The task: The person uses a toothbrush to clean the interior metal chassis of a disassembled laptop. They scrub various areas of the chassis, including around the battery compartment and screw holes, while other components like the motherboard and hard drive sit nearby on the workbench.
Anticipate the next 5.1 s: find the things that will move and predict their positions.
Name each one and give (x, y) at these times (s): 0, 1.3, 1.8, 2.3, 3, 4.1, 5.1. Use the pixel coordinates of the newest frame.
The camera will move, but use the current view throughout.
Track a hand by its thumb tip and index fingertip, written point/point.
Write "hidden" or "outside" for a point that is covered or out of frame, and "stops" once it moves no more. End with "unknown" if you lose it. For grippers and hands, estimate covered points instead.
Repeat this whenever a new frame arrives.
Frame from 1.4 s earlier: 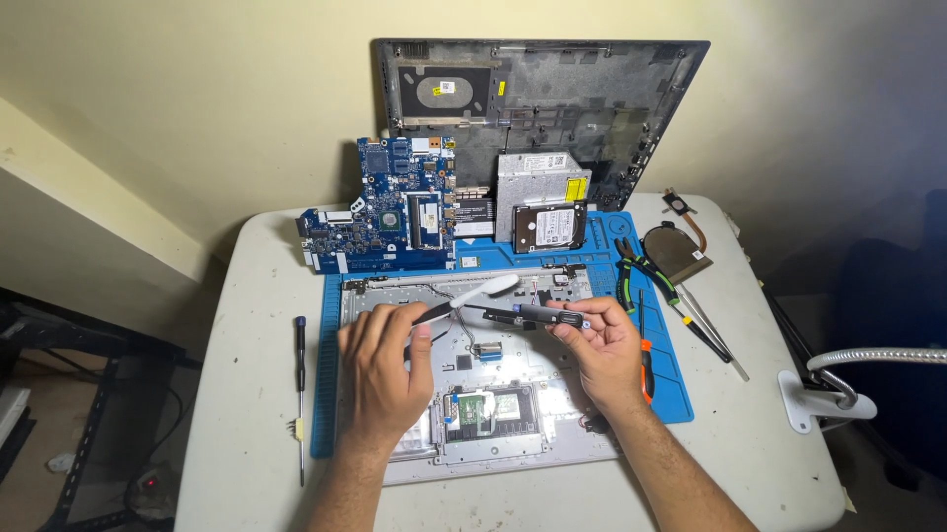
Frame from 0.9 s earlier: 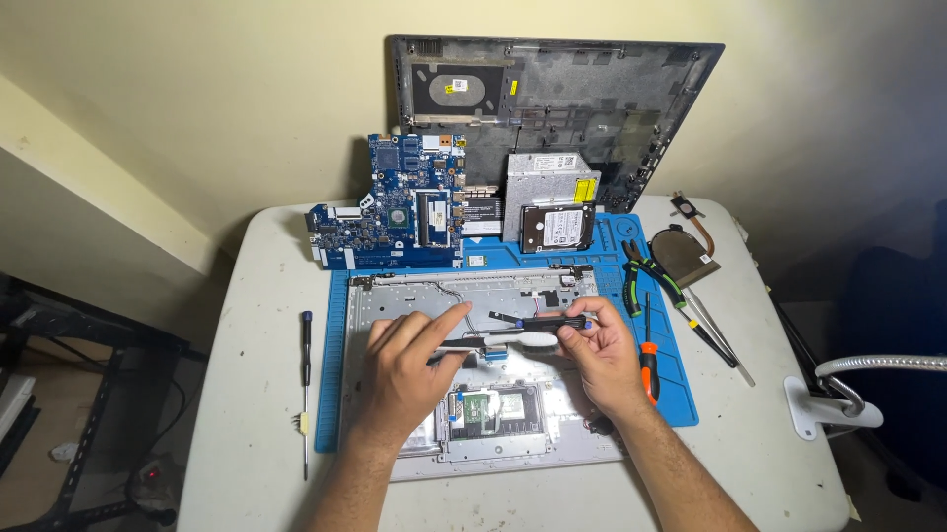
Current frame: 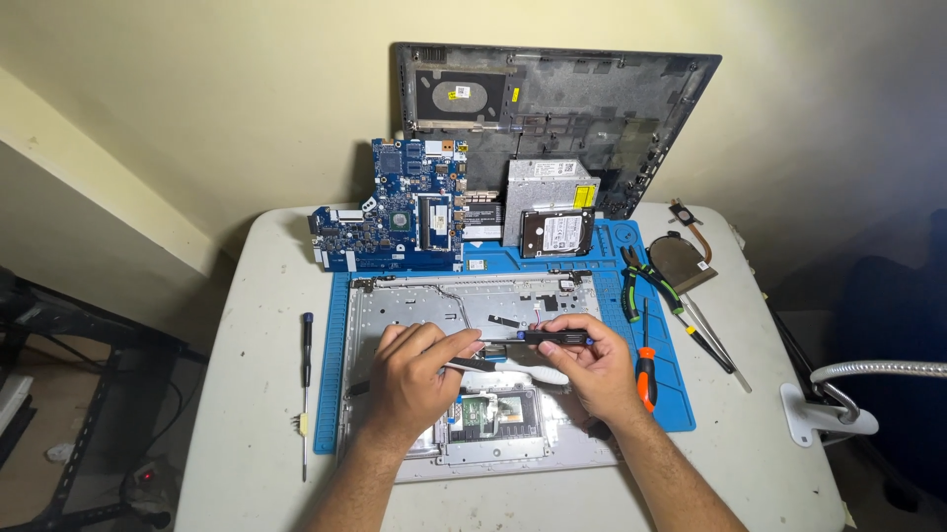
black and white toothbrush: (491, 366) (484, 326) (489, 328) (486, 326) (482, 323) (499, 327) (483, 320)
black laptop speaker: (550, 337) (562, 323) (564, 322) (561, 324) (557, 314) stops
left hand: (472, 346)/(478, 341) (466, 336)/(463, 307) (469, 340)/(466, 319) (466, 336)/(464, 316) (464, 334)/(459, 312) (469, 340)/(478, 316) (461, 334)/(465, 315)
right hand: (544, 346)/(550, 326) (561, 329)/(557, 314) (559, 332)/(558, 311) (556, 335)/(553, 309) (567, 328)/(561, 296) (588, 312)/(555, 298) (593, 314)/(561, 298)

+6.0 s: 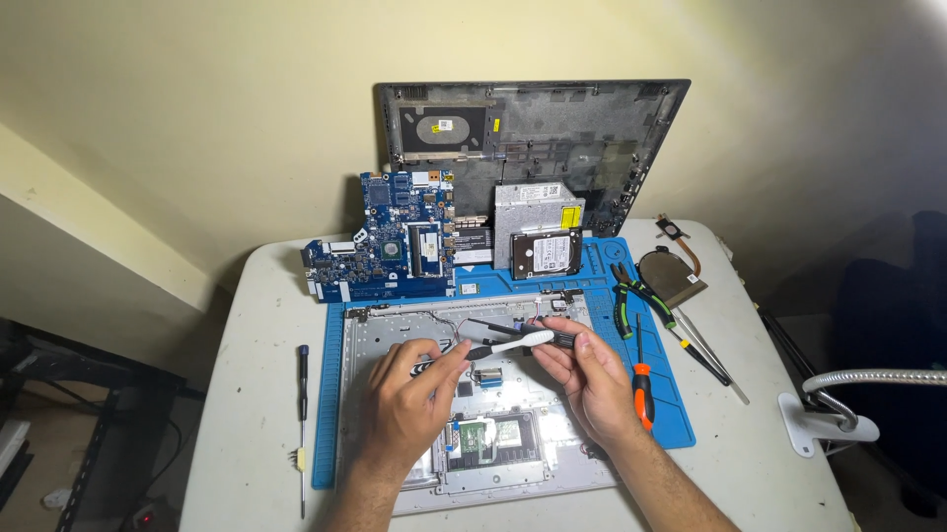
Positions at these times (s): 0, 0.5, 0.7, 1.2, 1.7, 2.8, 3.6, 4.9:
black and white toothbrush: (485, 350) (452, 330) (461, 336) (476, 341) (469, 334) (467, 341) (466, 344) (453, 332)
left hand: (462, 363)/(466, 340) (432, 350)/(431, 329) (440, 352)/(438, 332) (456, 359)/(455, 343) (449, 351)/(446, 337) (447, 353)/(442, 347) (445, 356)/(441, 342) (417, 356)/(433, 330)

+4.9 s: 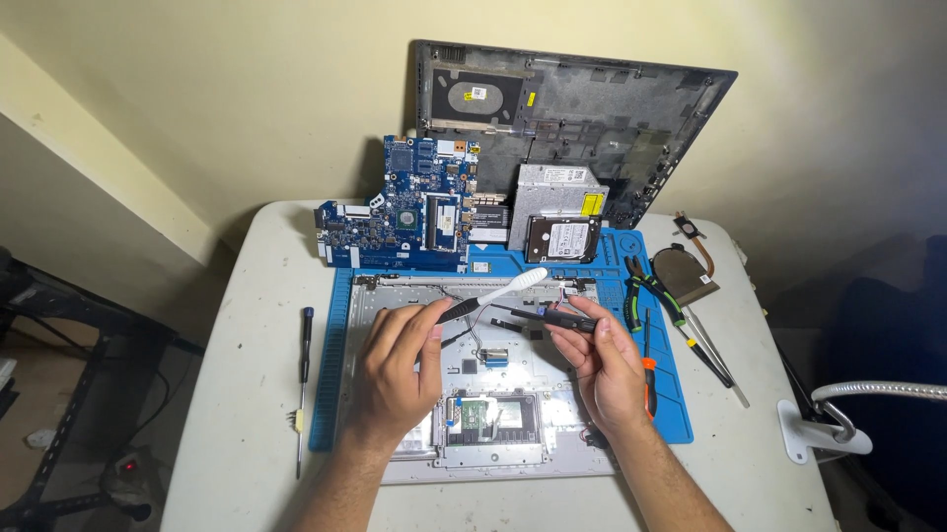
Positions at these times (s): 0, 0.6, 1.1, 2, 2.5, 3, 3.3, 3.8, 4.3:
black and white toothbrush: (472, 304) (492, 324) (478, 322) (472, 330) (473, 327) stops
left hand: (433, 325)/(452, 301) (445, 337)/(468, 320) (453, 331)/(457, 321) stops
right hand: (606, 323)/(576, 300) (604, 321)/(576, 300) (609, 324)/(577, 301) (607, 330)/(580, 327) (606, 330)/(580, 327) (608, 329)/(581, 326) (607, 328)/(581, 325) (606, 326)/(579, 322) (605, 324)/(576, 318)

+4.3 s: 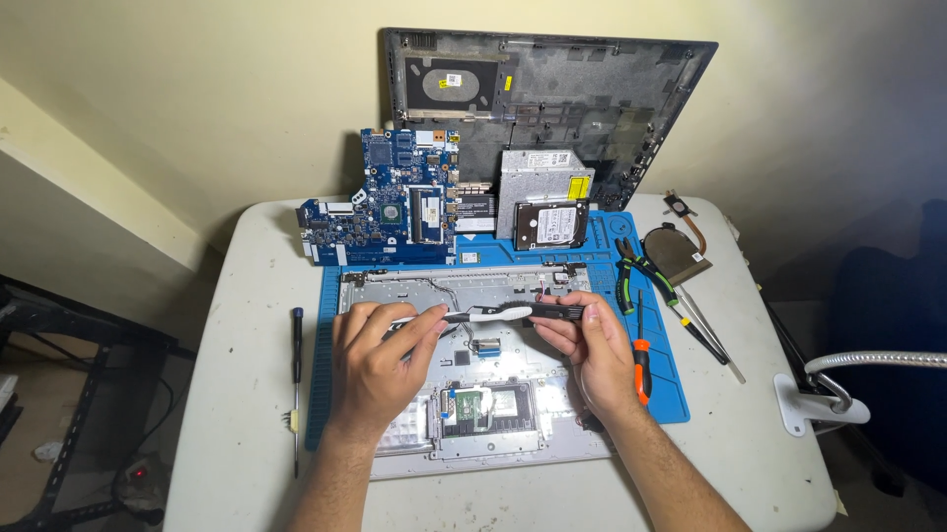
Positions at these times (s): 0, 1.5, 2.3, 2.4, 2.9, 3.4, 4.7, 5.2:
black and white toothbrush: (465, 316) (354, 254) (321, 255) (328, 256) (429, 297) (438, 301) (462, 321) (476, 327)
left hand: (440, 324)/(445, 315) (346, 307)/(339, 275) (328, 307)/(322, 284) (333, 309)/(327, 287) (389, 311)/(398, 302) (398, 314)/(407, 307) (435, 326)/(426, 327) (449, 330)/(441, 331)
right hand: (596, 308)/(567, 303) (591, 307)/(563, 305) (579, 310)/(566, 304) (569, 315)/(566, 301) (555, 321)/(564, 302) stops

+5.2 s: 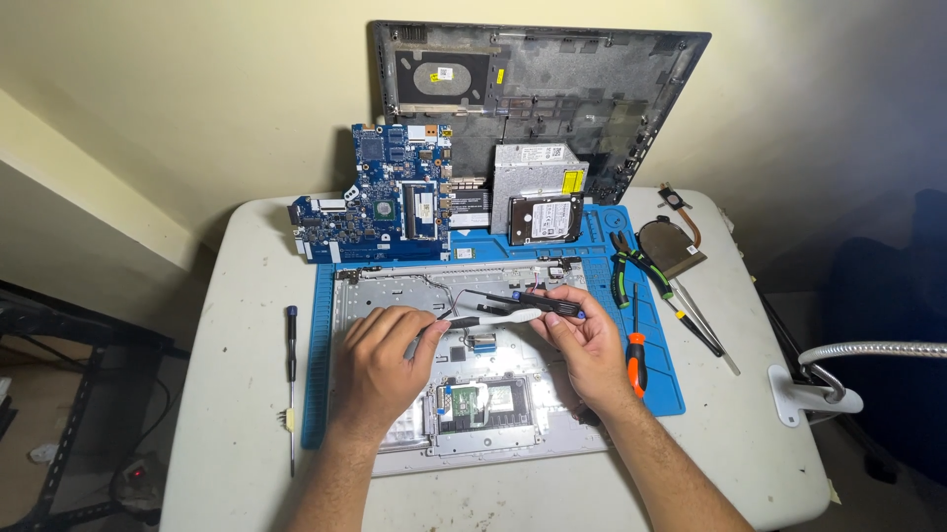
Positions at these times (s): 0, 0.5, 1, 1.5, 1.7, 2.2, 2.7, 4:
black and white toothbrush: (472, 321) (410, 277) (411, 327) (428, 307) (487, 314) (449, 292) (484, 322) (399, 325)
black laptop speaker: (543, 303) (540, 306) (545, 303) (546, 302) (546, 306) (550, 300) (563, 303) (563, 294)
black laptop speaker: (398, 346) (398, 346) (395, 346) (405, 341) (413, 336) (430, 326) hidden (387, 343)
left hand: (444, 324)/(437, 325) (390, 299)/(396, 287) (413, 348)/(405, 324) (418, 324)/(425, 306) (452, 331)/(480, 317) (422, 315)/(446, 295) (446, 334)/(476, 322) (388, 361)/(388, 334)
right hand: (551, 317)/(551, 294) (540, 323)/(547, 296) (550, 316)/(555, 293) (550, 314)/(554, 290) (549, 316)/(551, 293) (554, 310)/(557, 290) (575, 295)/(564, 303) (579, 295)/(581, 282)

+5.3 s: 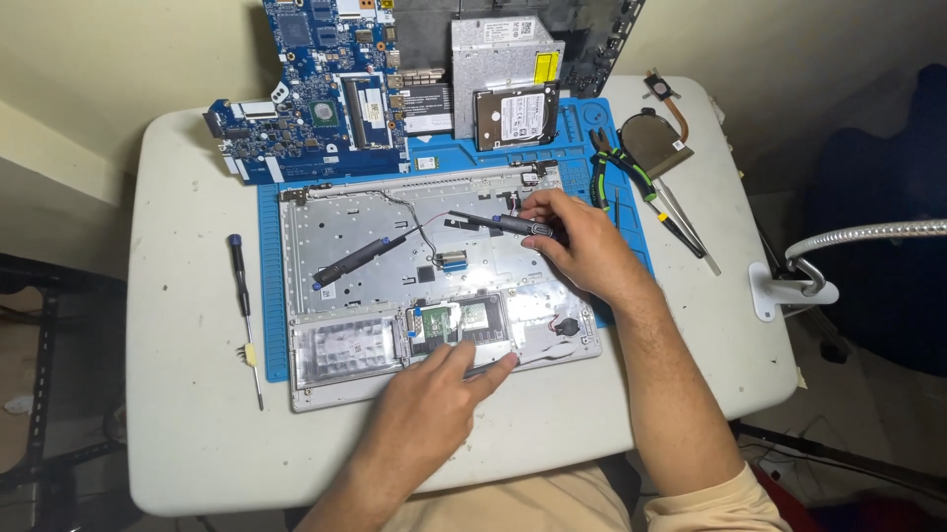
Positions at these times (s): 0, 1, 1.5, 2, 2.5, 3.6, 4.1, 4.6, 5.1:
black and white toothbrush: (511, 361) (329, 403) (378, 390) (258, 429) (268, 409) (244, 422) (308, 398) (384, 383) (308, 411)
left hand: (443, 394)/(509, 355) (244, 445)/(320, 404) (312, 411)/(370, 389) (210, 454)/(256, 418) (224, 438)/(266, 406) (201, 455)/(241, 419) (252, 426)/(299, 395) (313, 410)/(378, 379) (246, 455)/(298, 408)

